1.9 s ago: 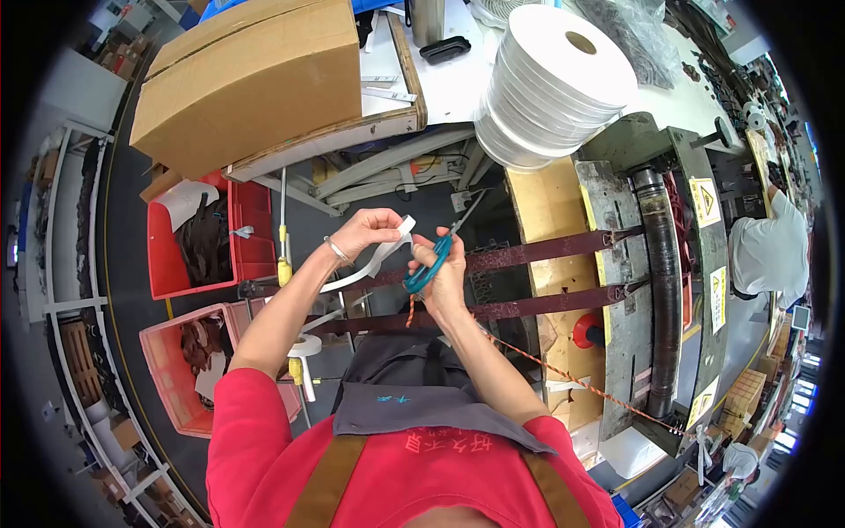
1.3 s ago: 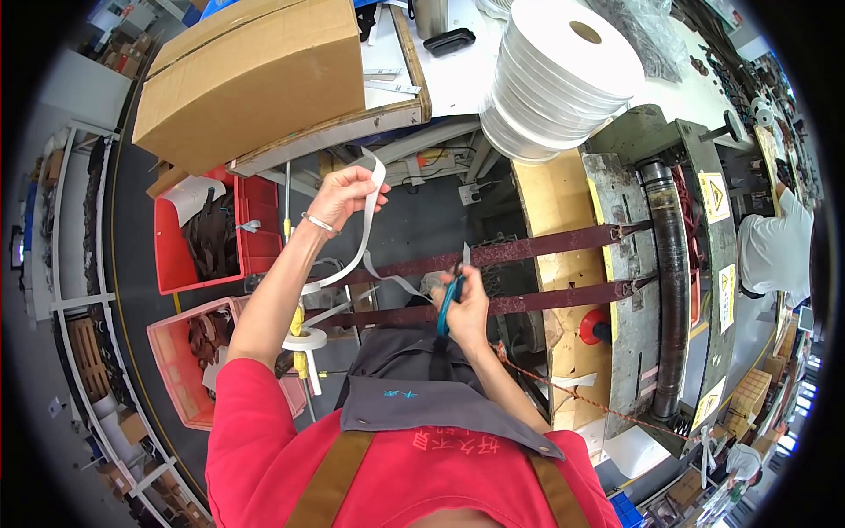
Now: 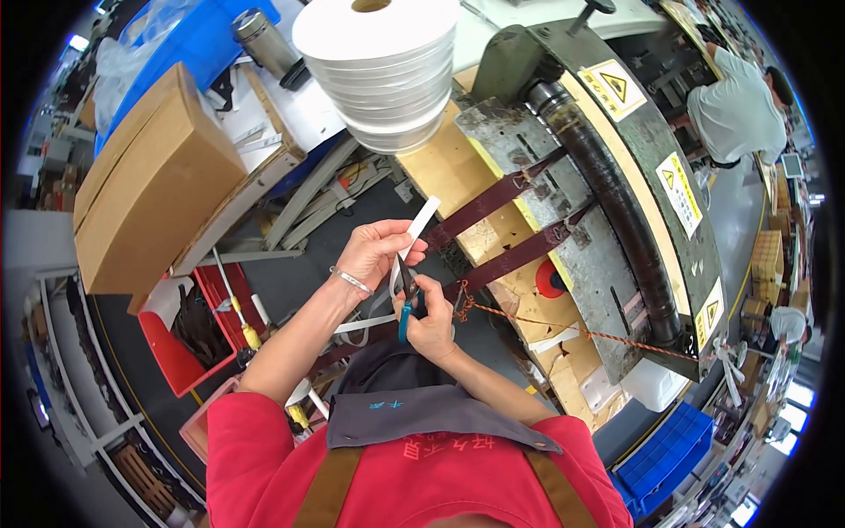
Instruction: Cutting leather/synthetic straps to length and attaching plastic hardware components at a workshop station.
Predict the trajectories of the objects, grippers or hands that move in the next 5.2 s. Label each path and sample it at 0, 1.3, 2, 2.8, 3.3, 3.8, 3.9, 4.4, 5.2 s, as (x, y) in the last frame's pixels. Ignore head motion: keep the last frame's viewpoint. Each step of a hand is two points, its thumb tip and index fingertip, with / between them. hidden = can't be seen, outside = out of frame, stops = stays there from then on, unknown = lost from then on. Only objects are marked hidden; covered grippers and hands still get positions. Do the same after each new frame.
teal-handled scissors: (411, 293) (509, 263) (508, 253) (510, 257) (506, 254) (511, 265) (511, 268) (515, 259) (507, 258)
white tape strip: (404, 248) (498, 199) (496, 200) (504, 192) (505, 191) (493, 202) (488, 204) (498, 196) (457, 232)
left hand: (407, 235)/(415, 224) (497, 194)/(489, 208) (497, 194)/(492, 208) (506, 189)/(501, 201) (506, 188)/(498, 201) (508, 185)/(502, 196) (504, 190)/(499, 194) (513, 186)/(501, 171) (511, 186)/(501, 164)
right hand: (397, 301)/(410, 279) (522, 255)/(483, 250) (524, 241)/(486, 237) (528, 247)/(488, 239) (522, 246)/(485, 238) (502, 268)/(498, 246) (497, 276)/(501, 249) (498, 278)/(507, 244) (490, 272)/(497, 243)

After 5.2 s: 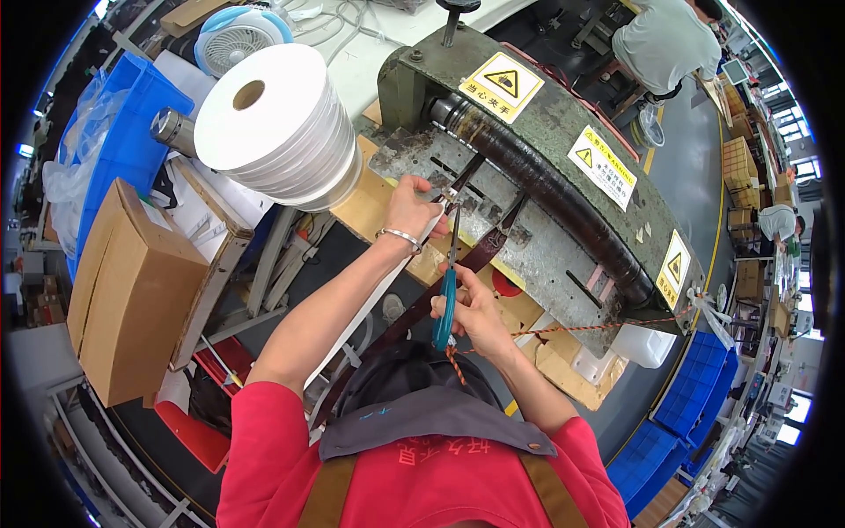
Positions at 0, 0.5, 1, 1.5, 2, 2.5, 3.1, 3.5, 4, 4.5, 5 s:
teal-handled scissors: (450, 280) (466, 263) (477, 236) (481, 227) (483, 205) (487, 193) (488, 195) (492, 189) (484, 266) (476, 387) (504, 412)
white tape strip: (403, 265) (403, 262) (455, 225) (471, 220) (480, 217) (477, 224) (475, 226) (475, 223) (458, 240) (389, 291) (364, 289)
left hand: (440, 207)/(426, 188) (443, 206)/(430, 188) (444, 207)/(439, 192) (446, 210)/(440, 199) (458, 218)/(450, 206) (456, 221)/(453, 210) (456, 219)/(449, 207) (456, 217)/(449, 205) (438, 251)/(432, 238) (372, 311)/(376, 310) (338, 330)/(334, 328)
right hand: (436, 300)/(440, 267) (463, 269)/(450, 254) (481, 226)/(461, 239) (479, 203)/(466, 219) (481, 178)/(469, 198) (487, 163)/(473, 182) (487, 169)/(475, 189) (491, 160)/(476, 184) (479, 264)/(467, 262) (477, 408)/(460, 387) (503, 429)/(491, 412)

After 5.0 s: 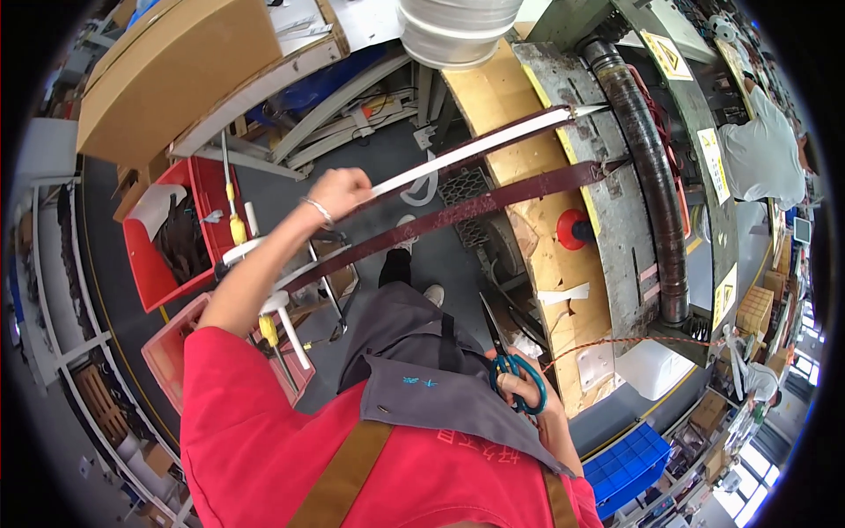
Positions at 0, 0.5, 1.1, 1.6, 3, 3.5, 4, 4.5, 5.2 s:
teal-handled scissors: (508, 363) (494, 396) (476, 378) (471, 382) (434, 246) (460, 258) (463, 275) (510, 288) (485, 332)
white tape strip: (416, 173) (407, 163) (393, 195) (408, 179) stops
white tape strip: hidden hidden (303, 294) (320, 263) (362, 266) (368, 276) (427, 284) (455, 219) (445, 331)
left hand: (373, 193)/(367, 191) (408, 179)/(405, 195) (279, 267)/(268, 266) (303, 273)/(301, 263) (316, 285)/(326, 279) (290, 303)/(293, 288) (427, 234)/(434, 242) (436, 233)/(437, 227) (425, 273)/(448, 259)
right hand: (501, 380)/(491, 358) (489, 410)/(483, 391) (467, 393)/(465, 375) (459, 390)/(461, 372) (409, 238)/(433, 219) (439, 251)/(456, 226) (435, 291)/(446, 250) (486, 284)/(513, 259) (455, 341)/(468, 309)

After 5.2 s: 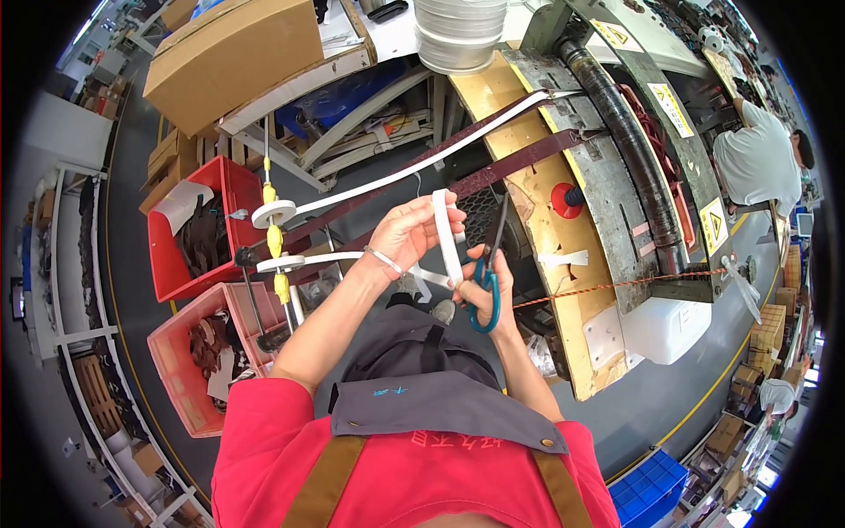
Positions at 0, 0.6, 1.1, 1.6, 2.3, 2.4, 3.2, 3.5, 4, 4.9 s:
teal-handled scissors: (488, 275) (517, 254) (514, 252) (538, 199) (601, 142) (596, 131) (542, 116) (453, 270) (414, 228) (453, 292)
white tape strip: (449, 257) (453, 235) (458, 221) (456, 255) (443, 240) (454, 219) (427, 204) (398, 194) (390, 182) (337, 186)
left hand: (432, 202)/(452, 197) (454, 235)/(465, 215) (452, 236)/(462, 209) (437, 218)/(464, 217) (392, 232)/(391, 221) (391, 240)/(389, 232) (442, 180)/(447, 189) (371, 127)/(391, 146) (365, 139)/(387, 155) (269, 42)/(300, 39)
right hand: (460, 283)/(472, 253) (487, 250)/(511, 225) (475, 247)/(511, 221) (490, 223)/(508, 169) (569, 159)/(563, 77) (568, 142)/(559, 60) (496, 115)/(513, 68) (430, 253)/(461, 230) (398, 209)/(426, 188) (455, 298)/(460, 280)

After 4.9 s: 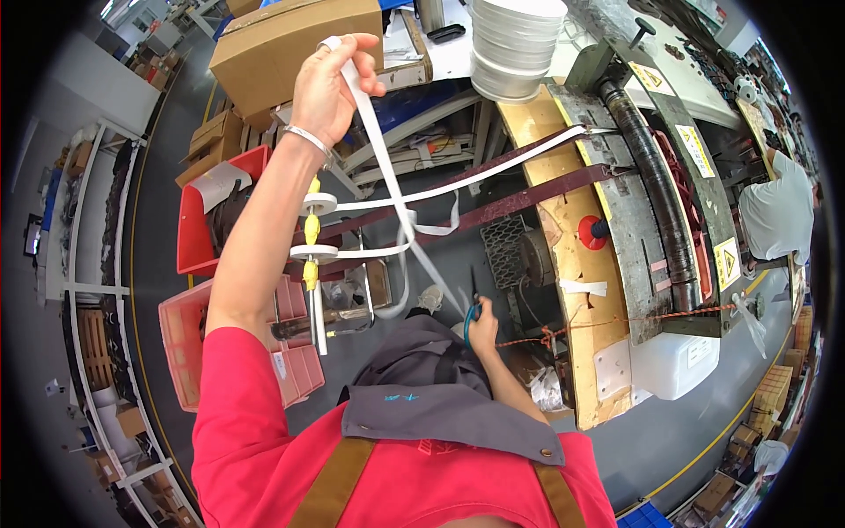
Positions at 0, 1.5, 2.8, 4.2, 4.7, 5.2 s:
teal-handled scissors: (473, 309) (570, 251) (589, 213) (584, 218) (587, 223) (582, 211)
white tape strip: (389, 178) (574, 179) (585, 185) (542, 200) (557, 196) (551, 197)
left hand: (351, 39)/(378, 43) (579, 177)/(575, 187) (589, 183)/(582, 191) (592, 179)/(585, 186) (591, 178)/(586, 177) (590, 178)/(590, 169)
right hand: (473, 315)/(481, 299) (553, 241)/(562, 236) (595, 211)/(573, 206) (590, 212)/(568, 207) (589, 219)/(574, 208) (570, 202)/(582, 203)

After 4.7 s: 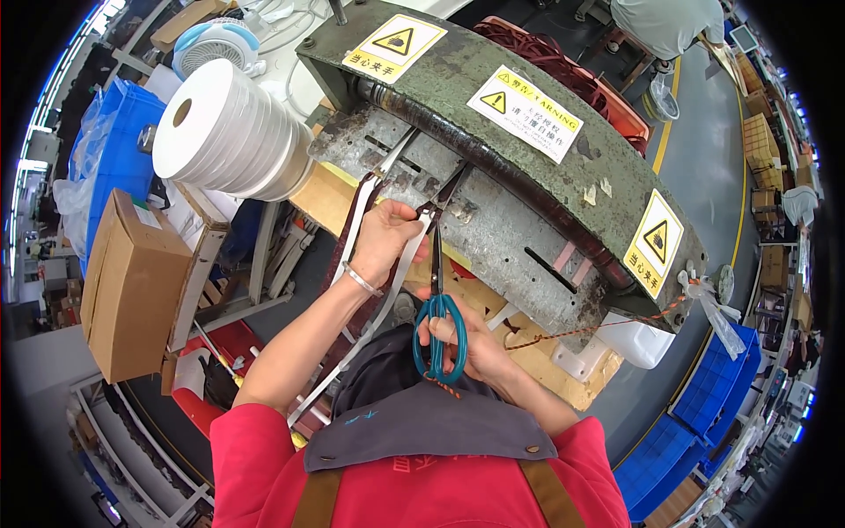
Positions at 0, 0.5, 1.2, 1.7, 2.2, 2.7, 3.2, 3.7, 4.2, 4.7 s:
teal-handled scissors: (438, 309) (431, 282) (430, 248) (448, 294) (447, 292) (446, 287) (455, 265) (460, 251) (466, 235) (467, 229)
white tape strip: (399, 277) (395, 280) (405, 255) (394, 275) (390, 279) (393, 276) (418, 251) (437, 234) (448, 222) (454, 219)
left hand: (420, 220)/(416, 217) (420, 220)/(415, 201) (420, 225)/(416, 221) (428, 218)/(426, 226) (426, 221)/(424, 232) (430, 216)/(428, 227) (430, 217)/(435, 226) (435, 218)/(444, 228) (438, 225)/(448, 230) (445, 222)/(453, 227)
right hand: (433, 318)/(419, 293) (409, 294)/(428, 263) (407, 242)/(432, 227) (436, 293)/(434, 274) (435, 297)/(431, 278) (435, 290)/(430, 273) (457, 242)/(429, 264) (459, 217)/(440, 250) (460, 203)/(452, 227) (458, 197)/(452, 221)

